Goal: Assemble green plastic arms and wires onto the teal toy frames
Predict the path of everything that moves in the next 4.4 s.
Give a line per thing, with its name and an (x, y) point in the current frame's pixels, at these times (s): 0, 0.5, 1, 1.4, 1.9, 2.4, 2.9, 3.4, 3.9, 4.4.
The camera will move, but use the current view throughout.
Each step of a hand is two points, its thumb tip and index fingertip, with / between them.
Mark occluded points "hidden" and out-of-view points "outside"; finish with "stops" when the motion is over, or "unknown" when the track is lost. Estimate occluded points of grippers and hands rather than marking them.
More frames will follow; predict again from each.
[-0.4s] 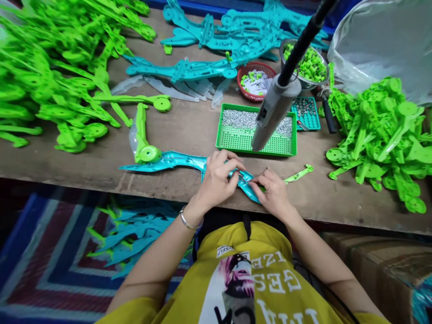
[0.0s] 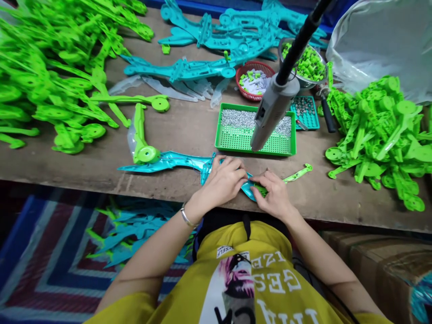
teal toy frame: (201, 165) (201, 165) (203, 166) (202, 165) (206, 165) (210, 164) (208, 162) (207, 163) (211, 164) (211, 164)
green arm half with wire: (294, 176) (293, 176) (292, 176) (293, 176) (290, 176) (283, 181) stops
translucent plastic blade: hidden hidden hidden hidden hidden hidden hidden outside (294, 189) (292, 187)
left hand: (246, 178)/(246, 180) (242, 175)/(243, 178) (243, 171)/(243, 174) (244, 171)/(244, 171) (247, 186)/(261, 181) (250, 186)/(262, 178) (247, 186)/(254, 173) (247, 188)/(253, 176) (253, 193)/(263, 178) (259, 192)/(273, 176)
right hand: (252, 185)/(248, 182) (252, 187)/(246, 180) (252, 187)/(246, 181) (252, 187)/(247, 183) (254, 186)/(250, 184) (346, 127)/(339, 120) (343, 82)/(355, 83) (419, 76)/outside (297, 188)/(296, 189) (287, 186)/(289, 187)

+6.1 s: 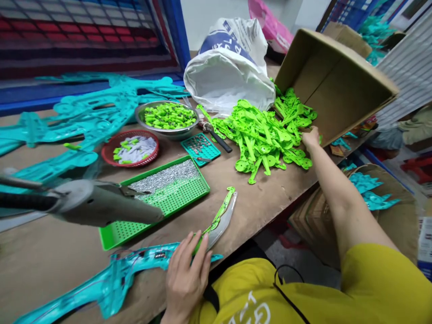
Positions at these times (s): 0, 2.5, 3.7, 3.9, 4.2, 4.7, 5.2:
teal toy frame: (111, 281) (118, 268) (90, 298) (89, 299) (86, 299) (85, 302) (92, 296)
green arm half with wire: (217, 217) (219, 213) (215, 217) (210, 226) (209, 227) (209, 225) (212, 224)
translucent plastic blade: (223, 225) (225, 221) (215, 233) stops
green arm cover with disc: hidden (287, 97) (201, 182) (201, 182) (201, 182) (198, 186) (205, 169)
green plastic arm with disc: hidden (288, 110) (238, 152) (228, 177) (244, 146) hidden hidden
green arm half with disc: hidden (279, 97) (214, 133) (213, 146) stops
left hand: (205, 250)/(208, 236) (201, 249)/(207, 238) (193, 260)/(198, 248) (183, 263)/(183, 252) (182, 266)/(183, 258) (180, 267)/(181, 259) (216, 261)/(188, 236)
right hand: (302, 134)/(307, 128) (291, 125)/(292, 111) (236, 158)/(232, 151) (227, 183)/(225, 175) (242, 152)/(241, 152) (217, 168)/(217, 162) (227, 164)/(227, 160)

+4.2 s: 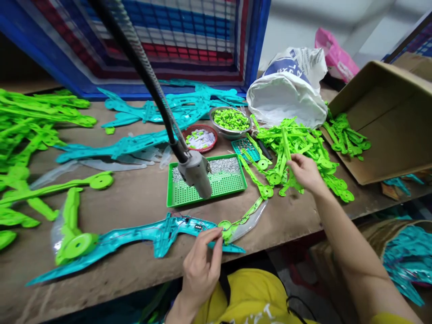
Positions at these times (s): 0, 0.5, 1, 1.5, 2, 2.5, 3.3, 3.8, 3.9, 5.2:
teal toy frame: (160, 232) (158, 234) (161, 233) (161, 233) (144, 243) stops
green arm half with wire: (246, 217) (246, 216) (246, 216) (246, 216) (238, 223) (239, 223) stops
translucent plastic blade: (249, 224) (249, 224) (249, 224) (249, 224) (240, 231) (239, 231) (240, 228) stops
green arm cover with disc: (254, 177) (251, 178) (262, 166) (268, 204) (262, 206) (260, 200) (257, 198) (261, 204) (261, 201) (257, 198)
left hand: (220, 240)/(223, 233) (217, 241)/(220, 234) (241, 251)/(228, 218) (232, 265)/(218, 224) (223, 252)/(225, 243) (223, 252)/(225, 243) (224, 251)/(227, 236) (227, 250)/(230, 238) (227, 250)/(229, 238) (230, 245)/(235, 234)
right hand: (286, 162)/(284, 162) (258, 170)/(258, 165) (268, 169)/(269, 165) (267, 206)/(270, 207) (259, 208)/(262, 211) (257, 204)/(260, 207) (258, 197)/(266, 200) (259, 206)/(263, 209) (258, 204)/(261, 207) (254, 201)/(259, 201)

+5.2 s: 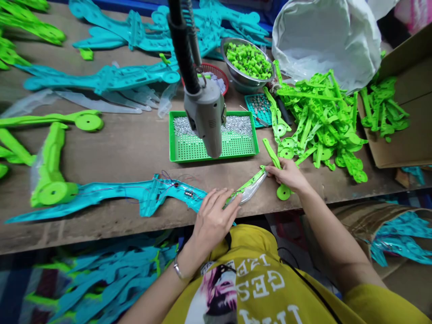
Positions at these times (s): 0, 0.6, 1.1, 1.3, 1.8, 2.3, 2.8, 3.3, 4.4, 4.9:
green arm half with wire: (247, 184) (247, 186) (248, 186) (248, 186) (246, 187) (250, 185) (247, 194) (246, 191) (250, 186) (249, 186)
green arm cover with disc: (277, 164) (276, 167) (276, 165) (279, 164) (277, 185) (259, 180) (245, 189) (244, 190) (247, 186) (247, 186)
left hand: (236, 206)/(241, 196) (236, 207)/(243, 198) (236, 209)/(244, 201) (237, 208)/(244, 202) (238, 207)/(244, 201) (249, 210)/(237, 186) (229, 211)/(222, 197) (230, 209)/(228, 195) (240, 204)/(242, 188) (241, 204)/(240, 185)
right hand: (264, 168)/(268, 169) (262, 171)/(266, 171) (262, 171)/(266, 171) (269, 162)/(275, 166) (277, 174)/(277, 170) (263, 178)/(267, 177) (258, 179)/(265, 175) (261, 179)/(260, 170) (262, 174)/(260, 168) (259, 171)/(262, 169)

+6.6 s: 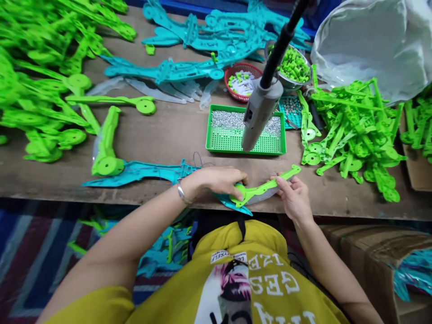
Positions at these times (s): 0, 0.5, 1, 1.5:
translucent plastic blade: (267, 193) (273, 192) (269, 190) (279, 181)
green arm cover with disc: (265, 186) (268, 186) (270, 181) (273, 178)
left hand: (241, 199)/(245, 187) (245, 199)/(246, 192) (242, 192)/(243, 187) (245, 182)/(252, 183)
right hand: (277, 177)/(279, 175) (264, 184)/(268, 180) (265, 181)/(268, 177) (252, 190)/(257, 191)

